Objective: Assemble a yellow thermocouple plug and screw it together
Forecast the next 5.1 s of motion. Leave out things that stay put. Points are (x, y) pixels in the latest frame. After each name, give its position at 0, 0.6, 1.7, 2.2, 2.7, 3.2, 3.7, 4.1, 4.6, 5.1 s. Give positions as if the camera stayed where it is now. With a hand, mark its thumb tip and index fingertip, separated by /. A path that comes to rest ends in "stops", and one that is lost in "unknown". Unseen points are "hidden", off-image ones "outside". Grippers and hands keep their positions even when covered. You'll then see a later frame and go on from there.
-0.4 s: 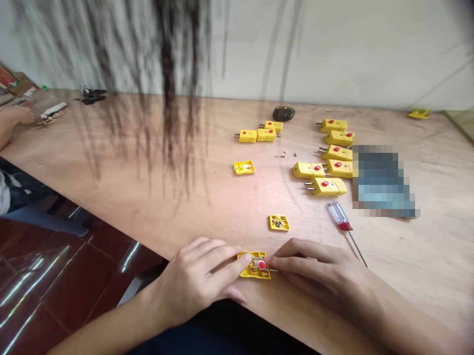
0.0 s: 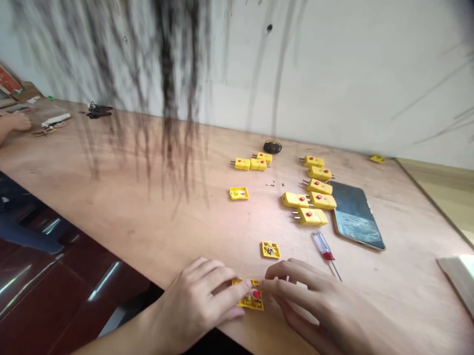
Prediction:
open yellow plug body with red button: (250, 294) (247, 286) (249, 284) (249, 282) (251, 283) (249, 282) (252, 281) (251, 278) (256, 288) (254, 284)
tiny metal terminal piece: hidden hidden hidden hidden (270, 244) (267, 240) hidden hidden hidden (254, 274)
left hand: (249, 306)/(251, 288) (240, 291)/(241, 277) (239, 283)/(243, 274) (240, 281)/(245, 272) (236, 280)/(244, 273) (272, 241)/(276, 228) (239, 280)/(251, 283) (250, 282)/(262, 288) (246, 283)/(255, 297) (249, 281)/(257, 297)
right hand: (281, 295)/(261, 301) (284, 185)/(279, 187) unknown

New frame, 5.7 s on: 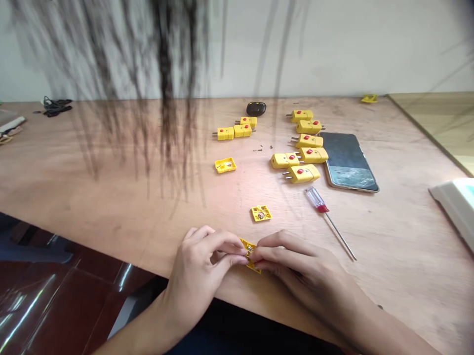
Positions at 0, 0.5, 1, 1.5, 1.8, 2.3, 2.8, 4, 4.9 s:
left hand: (240, 255)/(243, 254) (236, 256)/(240, 259) (236, 259)/(240, 261) (234, 251)/(237, 261) (234, 251)/(238, 264) (236, 257)/(232, 249) (233, 255)/(227, 239) (238, 257)/(239, 261) (238, 241)/(243, 243)

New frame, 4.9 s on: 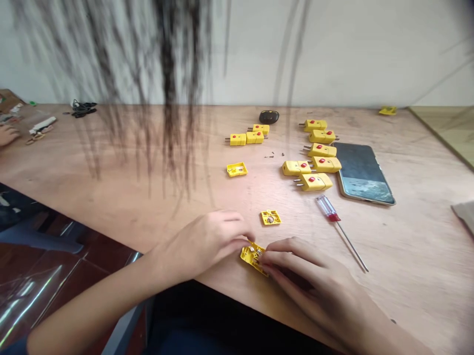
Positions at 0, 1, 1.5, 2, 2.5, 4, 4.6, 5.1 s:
open yellow plug body with red button: (254, 257) (255, 257) (267, 273) (264, 265) (261, 258) (256, 253) (260, 261) (259, 256)
left hand: (249, 241)/(253, 244) (247, 250)/(255, 252) (245, 253)/(272, 266) (241, 260)/(285, 268) (248, 258)/(259, 254) (246, 258)/(253, 229) (252, 251)/(265, 257) (251, 253)/(253, 259)
right hand: (274, 264)/(258, 264) (275, 262)/(258, 266) (280, 259)/(267, 269) (283, 261)/(260, 264) stops

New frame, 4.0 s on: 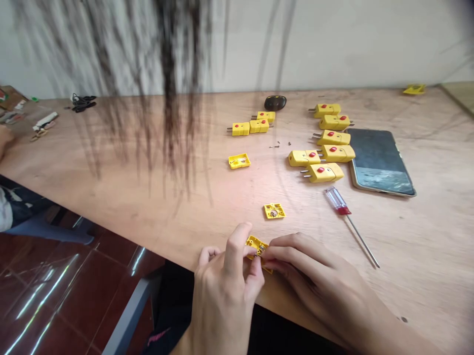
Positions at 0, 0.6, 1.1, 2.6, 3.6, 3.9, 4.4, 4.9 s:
open yellow plug body with red button: (257, 248) (261, 256) (260, 251) (273, 248) (267, 259) (268, 264) stops
left hand: (246, 253)/(253, 224) (253, 247)/(266, 252) (252, 248)/(254, 254) (269, 254)/(270, 238) (247, 251)/(248, 261) (248, 256)/(253, 250) (249, 252)/(250, 261) (245, 250)/(249, 257)
right hand: (278, 255)/(264, 262) (277, 255)/(265, 262) (276, 253)/(262, 260) (283, 246)/(278, 250) (281, 252)/(262, 257) stops

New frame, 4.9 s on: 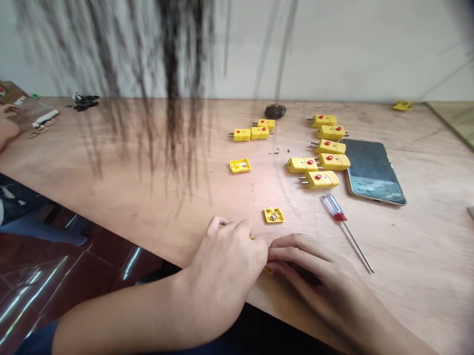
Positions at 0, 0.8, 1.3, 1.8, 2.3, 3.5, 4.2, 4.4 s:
open yellow plug body with red button: (267, 268) (260, 257) (261, 259) (257, 258) (259, 257) (260, 258) (254, 262) (253, 258)
left hand: (244, 253)/(248, 259) (242, 257)/(253, 260) (250, 252)/(259, 260) (239, 245)/(262, 249) (245, 251)/(262, 258) (249, 258)/(258, 263) (252, 241)/(241, 222) (251, 252)/(247, 215)
right hand: (278, 257)/(262, 262) (278, 259)/(259, 262) (281, 259)/(258, 263) (279, 260)/(259, 263) (279, 257)/(261, 263) (278, 258)/(261, 264) (263, 247)/(248, 252) (257, 248)/(253, 259)

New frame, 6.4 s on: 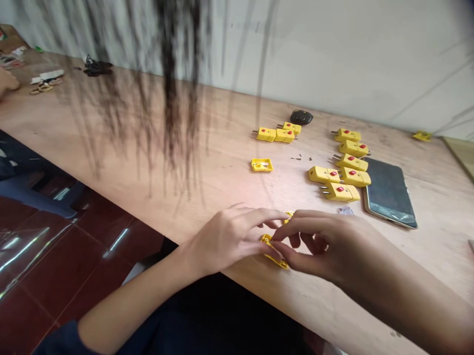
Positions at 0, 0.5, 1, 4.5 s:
open yellow plug body with red button: (274, 251) (277, 250) (277, 250) (271, 267)
tiny metal terminal piece: (271, 241) (271, 223) (270, 217) hidden
left hand: (282, 254)/(292, 222) (271, 232)/(278, 217) (280, 228)/(250, 201) (274, 265)/(283, 220)
right hand: (272, 242)/(272, 249) (273, 228)/(263, 228) (281, 228)/(267, 222) unknown

